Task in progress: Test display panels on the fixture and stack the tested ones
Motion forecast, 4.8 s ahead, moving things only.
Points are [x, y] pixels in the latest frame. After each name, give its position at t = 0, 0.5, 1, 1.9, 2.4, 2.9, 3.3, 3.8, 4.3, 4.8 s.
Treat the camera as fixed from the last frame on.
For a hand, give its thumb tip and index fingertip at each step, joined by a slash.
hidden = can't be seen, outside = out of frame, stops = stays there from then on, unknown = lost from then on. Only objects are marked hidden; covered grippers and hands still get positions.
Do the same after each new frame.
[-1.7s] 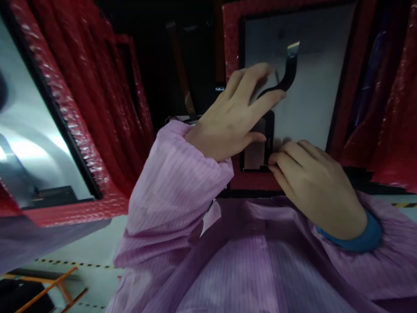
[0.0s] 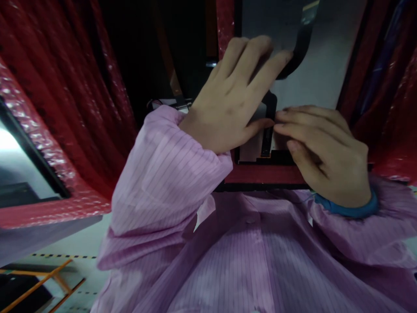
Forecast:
orange test ribbon cable: [167, 54] [167, 54] [167, 54] [167, 54] [167, 54] [167, 54] [167, 54] [167, 54] [167, 54] [124, 3]
left hand: [269, 129]/[287, 57] [269, 136]/[288, 54] [273, 134]/[289, 56] [266, 133]/[287, 50] [276, 141]/[282, 46] [260, 159]/[292, 55] [257, 151]/[289, 69] [267, 155]/[296, 66] [265, 151]/[296, 58] [226, 44]/outside
right hand: [292, 144]/[271, 127] [284, 151]/[257, 147] [286, 156]/[261, 148] unknown

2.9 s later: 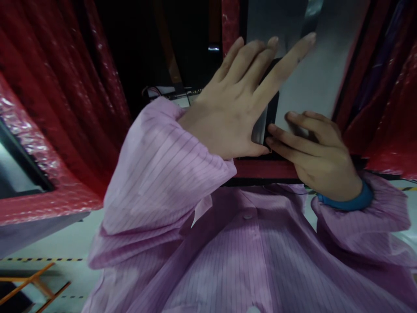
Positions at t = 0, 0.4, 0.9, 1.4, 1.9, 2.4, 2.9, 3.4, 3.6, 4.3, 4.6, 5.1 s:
orange test ribbon cable: [167, 46] [167, 46] [167, 46] [167, 46] outside [169, 33] [183, 7] [210, 83] [216, 85] [216, 84] [214, 84] [212, 60]
left hand: [261, 154]/[299, 45] [257, 146]/[294, 61] [267, 150]/[301, 58] [266, 146]/[302, 50] [233, 26]/outside outside unknown
right hand: [283, 151]/[261, 142] [286, 150]/[263, 143] [297, 145]/[264, 142] [297, 146]/[265, 144] [362, 96]/[351, 52] [266, 32]/[277, 59] [248, 78]/[264, 89] [256, 68]/[277, 88] [252, 74]/[275, 92] [246, 77]/[266, 91] [243, 76]/[264, 92] [263, 27]/[253, 73]

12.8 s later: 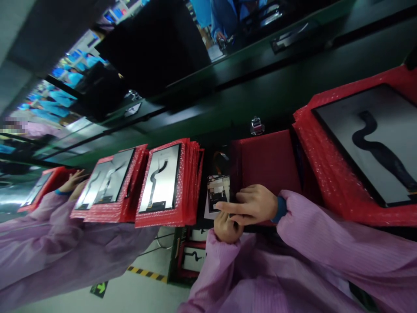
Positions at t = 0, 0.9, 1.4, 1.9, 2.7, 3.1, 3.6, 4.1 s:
right hand: [232, 220]/[215, 205] [232, 221]/[215, 205] [233, 220]/[215, 205] [232, 221]/[215, 206] [231, 217]/[218, 204] [231, 214]/[213, 200] stops

